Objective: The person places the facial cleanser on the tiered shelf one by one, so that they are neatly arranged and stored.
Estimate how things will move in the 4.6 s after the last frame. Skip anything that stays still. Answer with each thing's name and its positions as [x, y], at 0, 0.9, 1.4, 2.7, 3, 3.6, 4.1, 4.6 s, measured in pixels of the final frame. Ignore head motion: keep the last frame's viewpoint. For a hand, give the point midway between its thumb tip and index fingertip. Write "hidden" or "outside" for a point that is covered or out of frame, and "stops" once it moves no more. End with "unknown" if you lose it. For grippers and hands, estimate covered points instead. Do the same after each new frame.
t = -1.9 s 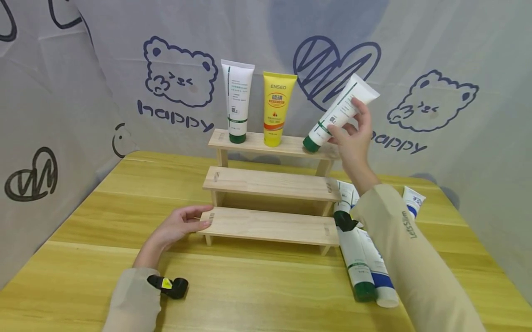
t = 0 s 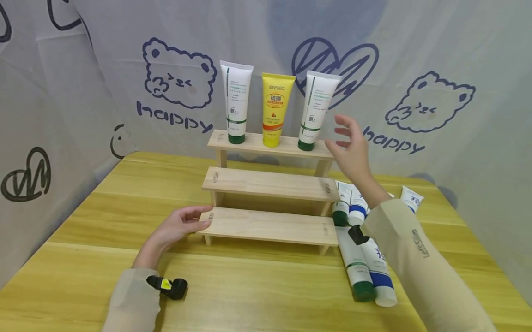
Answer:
right hand: [326, 129] [348, 153] [362, 173] [371, 227] [369, 236] [364, 244] [364, 246] [366, 249]

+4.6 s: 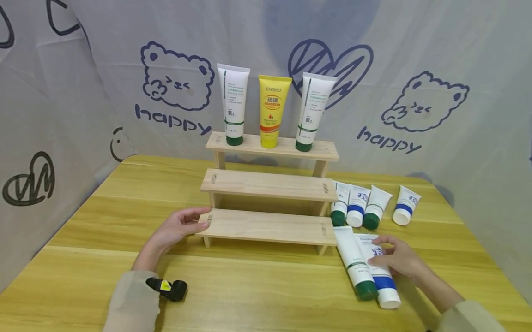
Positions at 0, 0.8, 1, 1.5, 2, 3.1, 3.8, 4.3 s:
white Hankey tube with blue band: [379, 269] [383, 266] [386, 258] [383, 241] [375, 225] [349, 198] [325, 183] [305, 174]
right hand: [364, 248] [368, 242] [370, 235] [371, 217] [364, 202] [353, 183] [330, 170] [311, 164]

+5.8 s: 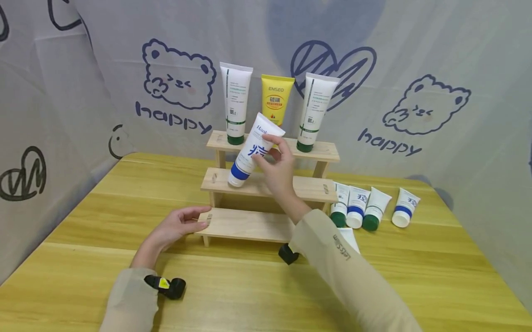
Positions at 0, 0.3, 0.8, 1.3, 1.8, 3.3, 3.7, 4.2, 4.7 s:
white Hankey tube with blue band: [255, 149] [247, 149] [229, 150] stops
right hand: [257, 146] [248, 145] [232, 145] [229, 154] [244, 156] [284, 171] [291, 177] [302, 189] [316, 203]

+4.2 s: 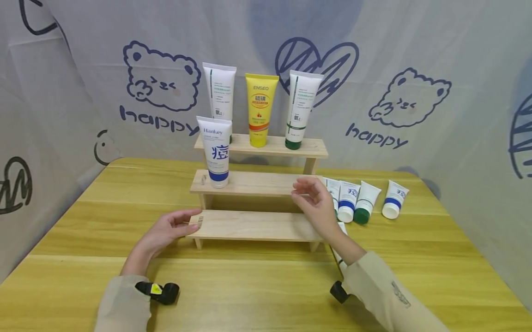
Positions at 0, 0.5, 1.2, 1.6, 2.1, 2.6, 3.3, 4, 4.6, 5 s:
plain white tube with green cap: [342, 256] [342, 256] [342, 256] [342, 256] [342, 256] [346, 258] [348, 262] [354, 250] [355, 231] [349, 216]
right hand: [292, 187] [306, 200] [334, 217] [339, 223] [333, 232] [331, 236] [334, 239] [341, 228] [346, 210] [343, 198]

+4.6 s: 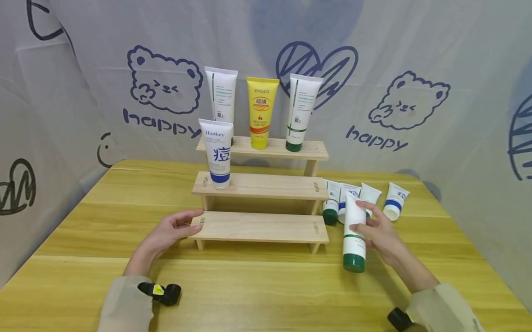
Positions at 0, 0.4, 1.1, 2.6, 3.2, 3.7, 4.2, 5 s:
plain white tube with green cap: [355, 231] [349, 217] [326, 188] [277, 149] [265, 152] stops
right hand: [346, 211] [344, 199] [328, 177] [276, 145] [261, 148] [260, 152] [263, 158] [278, 169]

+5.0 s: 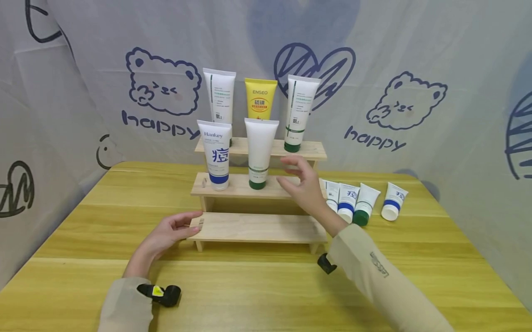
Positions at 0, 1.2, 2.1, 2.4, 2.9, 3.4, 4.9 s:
right hand: [277, 170] [325, 188] [364, 192] [372, 191] [379, 195] [379, 201] [385, 204]

